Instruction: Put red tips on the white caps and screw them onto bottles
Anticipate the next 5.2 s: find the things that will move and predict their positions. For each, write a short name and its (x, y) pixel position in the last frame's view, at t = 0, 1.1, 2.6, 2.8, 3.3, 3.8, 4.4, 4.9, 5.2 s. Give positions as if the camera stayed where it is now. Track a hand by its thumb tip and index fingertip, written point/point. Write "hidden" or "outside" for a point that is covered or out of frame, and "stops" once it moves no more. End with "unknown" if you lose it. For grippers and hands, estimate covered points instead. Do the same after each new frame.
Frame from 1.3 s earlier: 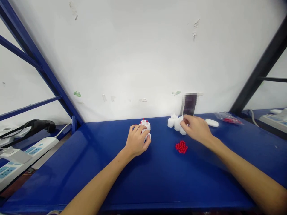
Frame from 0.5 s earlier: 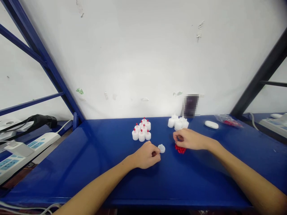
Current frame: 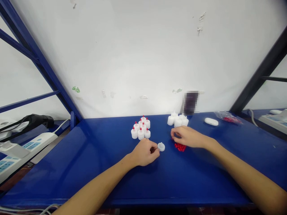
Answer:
white nozzle cap: (161, 147) (159, 148) (168, 144) (169, 145) (171, 146) (171, 146) (166, 146) (158, 139) (148, 133)
left hand: (157, 151)/(150, 155) (159, 152)/(157, 148) (164, 144)/(163, 150) (164, 144)/(165, 150) (163, 143)/(159, 155) (164, 144)/(160, 157) (167, 155)/(171, 145) (158, 145)/(163, 140) (147, 133)/(151, 123)
right hand: (174, 138)/(175, 140) (161, 144)/(159, 145) (164, 144)/(164, 145) (164, 145)/(170, 148) (162, 144)/(172, 150) (162, 145)/(169, 150) (165, 147)/(153, 131) (161, 148)/(153, 131) (173, 127)/(173, 131)

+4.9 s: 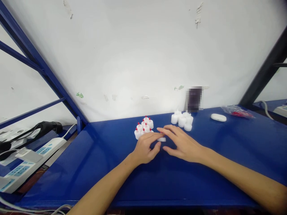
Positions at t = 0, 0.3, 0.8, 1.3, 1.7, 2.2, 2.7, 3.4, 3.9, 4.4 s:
white nozzle cap: (162, 139) (151, 133) stops
white nozzle cap: (188, 126) (188, 125) (188, 124) (186, 125) (187, 126) (186, 127) (178, 134) (165, 145) (166, 148) (161, 145)
left hand: (162, 145)/(167, 140) (151, 134)/(154, 123) (153, 136)/(156, 128) (152, 136)/(155, 129) (152, 135)/(154, 129) (158, 145)/(160, 146) (168, 163)/(161, 166) (168, 150)/(165, 143) (167, 148)/(167, 150) (165, 145)/(161, 146)
right hand: (165, 148)/(157, 131) (177, 127)/(177, 130) (185, 121)/(186, 123) (185, 123)/(188, 122) (186, 122)/(188, 122) (187, 123)/(188, 124) (183, 124)/(181, 124) (181, 144)/(186, 144) (172, 131)/(176, 135) (169, 138)/(167, 137)

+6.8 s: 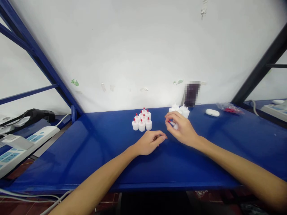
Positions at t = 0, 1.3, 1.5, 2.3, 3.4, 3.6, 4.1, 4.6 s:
white nozzle cap: (175, 126) hidden hidden (163, 130) (163, 131) (163, 131) (165, 131) (151, 128)
small red tip: (169, 121) (172, 123) (173, 123) (164, 127) (164, 127) (164, 127) (164, 127) (150, 125)
white nozzle cap: (184, 121) (184, 121) (184, 121) (184, 121) (182, 121) (178, 122) (170, 124) (170, 123)
left hand: (165, 136)/(168, 140) (164, 139)/(166, 143) (163, 139)/(166, 143) (164, 144)/(165, 148) (161, 138)/(161, 136) (161, 137)/(161, 133) (164, 141)/(166, 134) (162, 139)/(160, 133)
right hand: (168, 123)/(167, 123) (173, 122)/(169, 126) (173, 119)/(168, 121) (162, 130)/(160, 122) (183, 117)/(184, 119) (179, 116)/(181, 118) (172, 120)/(172, 122) (172, 119)/(172, 121)

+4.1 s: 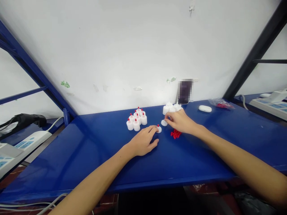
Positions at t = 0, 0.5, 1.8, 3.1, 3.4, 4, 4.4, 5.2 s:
white nozzle cap: (159, 130) (145, 127) stops
small red tip: (158, 125) (145, 124) stops
white nozzle cap: (164, 122) (164, 121) (160, 128) (160, 128) (160, 128) (160, 128) (159, 128) (160, 131)
left hand: (158, 140)/(161, 133) (156, 137)/(155, 132) (158, 139)/(156, 147) (158, 140)/(153, 147) (158, 140)/(153, 146) (157, 139)/(152, 147) (158, 140)/(152, 146) (160, 137)/(159, 133)
right hand: (166, 118)/(166, 121) (166, 117)/(166, 119) (173, 123)/(174, 125) (162, 125)/(159, 127) (162, 125)/(158, 124) (162, 126)/(157, 125) (160, 127)/(159, 127) (157, 125)/(162, 129)

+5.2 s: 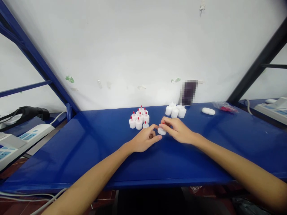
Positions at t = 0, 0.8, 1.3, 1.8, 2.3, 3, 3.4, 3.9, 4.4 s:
white nozzle cap: (162, 131) (161, 132) (161, 131) (165, 134) (170, 126) (169, 125) (174, 124) (178, 123) (175, 123)
small red tip: hidden (160, 125) (159, 125) hidden hidden hidden hidden (172, 123) (173, 125)
left hand: (162, 137)/(161, 133) (162, 135)/(159, 136) (162, 134)/(160, 136) (162, 134)/(158, 144) (164, 141)/(164, 143) (164, 144)/(164, 145) stops
right hand: (160, 125)/(165, 129) (162, 125)/(166, 126) (159, 138)/(153, 124) (158, 136)/(154, 132) (169, 111)/(164, 127) (163, 117)/(163, 119) (169, 119)/(167, 117) (172, 118)/(170, 120) (168, 118)/(173, 116)

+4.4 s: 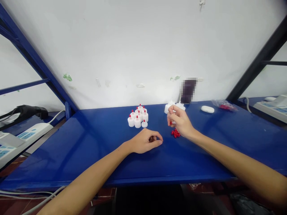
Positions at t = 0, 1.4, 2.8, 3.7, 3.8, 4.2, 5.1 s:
white nozzle cap: (174, 121) (174, 122) (161, 126) (145, 122) stops
small red tip: (171, 123) (168, 121) (157, 121) (145, 116) (145, 117) (146, 116) hidden
left hand: (163, 143)/(163, 144) (162, 143)/(163, 145) (156, 134)/(163, 124) (146, 124)/(148, 122) (146, 124)/(148, 122) (146, 124)/(149, 121) (143, 122)/(147, 121)
right hand: (166, 116)/(171, 114) (170, 120)/(165, 120) (157, 131)/(154, 116) (181, 104)/(181, 99) (180, 105)/(181, 100) (181, 106)/(180, 104) (182, 106)/(180, 104)

